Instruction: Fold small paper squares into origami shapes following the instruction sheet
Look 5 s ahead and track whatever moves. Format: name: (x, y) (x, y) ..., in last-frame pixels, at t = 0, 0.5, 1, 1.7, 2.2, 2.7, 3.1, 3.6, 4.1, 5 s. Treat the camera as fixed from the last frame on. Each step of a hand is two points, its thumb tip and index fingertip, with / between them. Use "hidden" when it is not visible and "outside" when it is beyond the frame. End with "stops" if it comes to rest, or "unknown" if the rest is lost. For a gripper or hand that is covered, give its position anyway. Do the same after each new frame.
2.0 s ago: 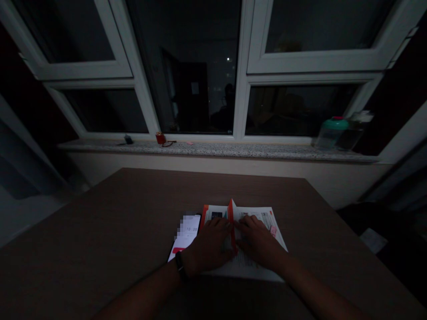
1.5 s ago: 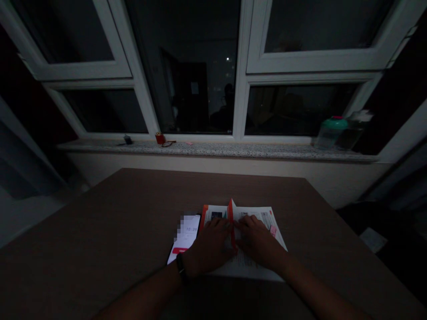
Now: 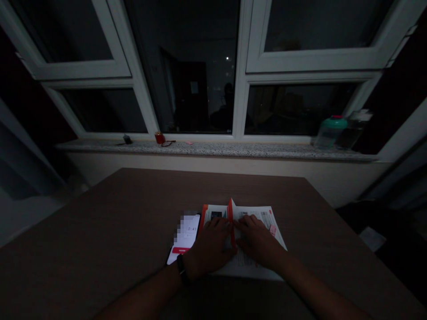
folded printed paper with red edges: (233, 227) (233, 226) (234, 226) (233, 226) (234, 226) (233, 227) (233, 228) (232, 236) stops
left hand: (236, 250)/(238, 229) (236, 248)/(239, 229) (230, 234)/(235, 230) (231, 238)/(235, 228) (230, 247)/(235, 226) (230, 233)/(232, 235) (236, 248)/(235, 233) (224, 231)/(231, 240) (231, 247)/(234, 241) (225, 237)/(232, 228)
right hand: (241, 241)/(232, 225) (241, 241)/(230, 226) (244, 236)/(231, 225) (242, 236)/(232, 227) (243, 236)/(232, 225) (243, 232)/(233, 229) (244, 248)/(234, 228) (243, 235)/(235, 241) (244, 250)/(237, 241) (252, 241)/(236, 228)

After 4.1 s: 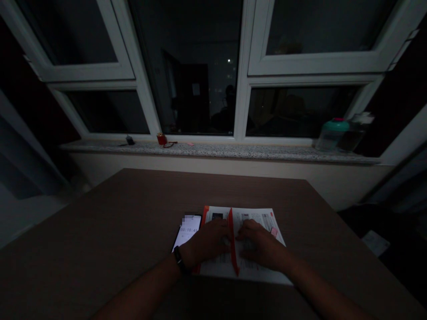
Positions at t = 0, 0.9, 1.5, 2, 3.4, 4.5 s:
left hand: (232, 250)/(235, 243) (226, 239)/(233, 230) (223, 231)/(228, 230) (225, 231)/(231, 229) (226, 243)/(234, 236) (230, 241)/(232, 243)
right hand: (245, 252)/(238, 243) (253, 244)/(237, 230) (247, 232)/(246, 235) (248, 232)/(246, 234) (240, 238)/(234, 223) (239, 239)/(236, 242)

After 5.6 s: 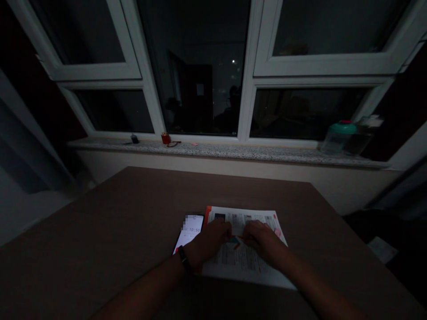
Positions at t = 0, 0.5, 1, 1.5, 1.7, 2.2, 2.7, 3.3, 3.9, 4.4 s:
folded printed paper with red edges: (236, 237) (237, 235) (240, 236) (236, 229) (236, 228) (237, 229) (237, 229) (237, 229) stops
left hand: (229, 237)/(230, 239) (233, 239)/(234, 238) (234, 244)/(237, 244) (231, 242)/(234, 243) (231, 241)/(237, 241) (232, 241)/(235, 241) (234, 240)/(234, 245) (233, 235)/(236, 238) (234, 238)/(235, 240) (234, 237)/(234, 235)
right hand: (249, 241)/(247, 243) (248, 237)/(242, 236) (244, 240)/(241, 234) (245, 235)/(237, 233) (242, 240)/(235, 231) (243, 245)/(235, 232) (244, 243)/(239, 239) (243, 237)/(242, 240) stops

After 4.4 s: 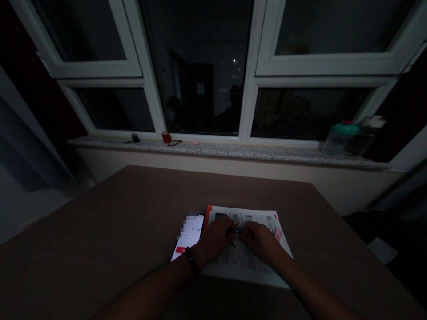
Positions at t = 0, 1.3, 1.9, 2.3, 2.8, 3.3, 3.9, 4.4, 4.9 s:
right hand: (242, 237)/(244, 239) (244, 235)/(246, 238) (245, 235)/(246, 236) (247, 238)/(239, 231) (242, 242)/(238, 243) (240, 241)/(240, 240) (239, 243)/(237, 238) (238, 241)/(235, 235) (241, 236)/(238, 234)

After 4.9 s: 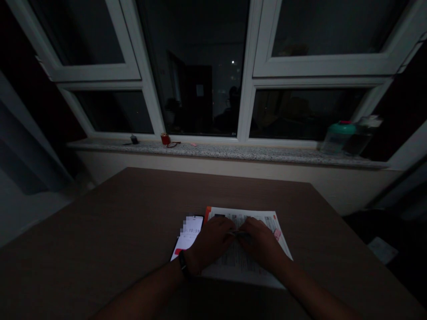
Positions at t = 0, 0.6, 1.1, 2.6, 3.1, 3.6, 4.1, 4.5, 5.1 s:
left hand: (231, 237)/(234, 232) (232, 242)/(234, 244) (230, 240)/(232, 241) (227, 235)/(231, 235) (226, 235)/(230, 235) (232, 237)/(231, 234) (236, 235)/(231, 234) (235, 237)/(231, 233) (224, 233)/(226, 235)
right hand: (240, 237)/(237, 235) (246, 242)/(241, 241) (243, 240)/(244, 245) (248, 235)/(243, 237) (247, 239)/(236, 239) (250, 240)/(234, 238) (251, 243)/(234, 240) (246, 240)/(236, 233) (243, 256)/(237, 256)

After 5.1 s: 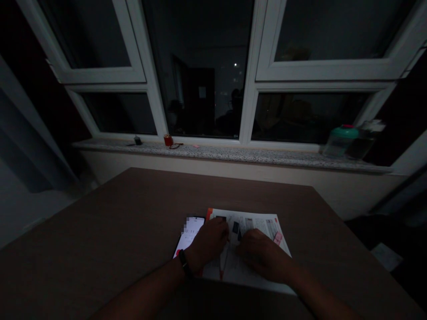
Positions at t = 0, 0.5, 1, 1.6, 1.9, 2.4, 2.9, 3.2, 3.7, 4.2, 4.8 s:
left hand: (226, 235)/(227, 237) (234, 245)/(232, 244) (231, 246)/(237, 241) (235, 239)/(237, 240) (235, 239)/(236, 240) (233, 237)/(235, 239) (234, 236)/(236, 240) (233, 236)/(237, 238) (236, 243)/(239, 242) (233, 244)/(239, 235) (236, 256)/(238, 237)
right hand: (245, 258)/(238, 258) (246, 250)/(237, 247) (244, 252)/(240, 246) (243, 239)/(243, 243) (243, 239)/(244, 243) (244, 238)/(244, 241) (247, 241)/(237, 239) (248, 245)/(235, 245) (244, 239)/(238, 237) (244, 243)/(238, 238) (246, 254)/(239, 236)

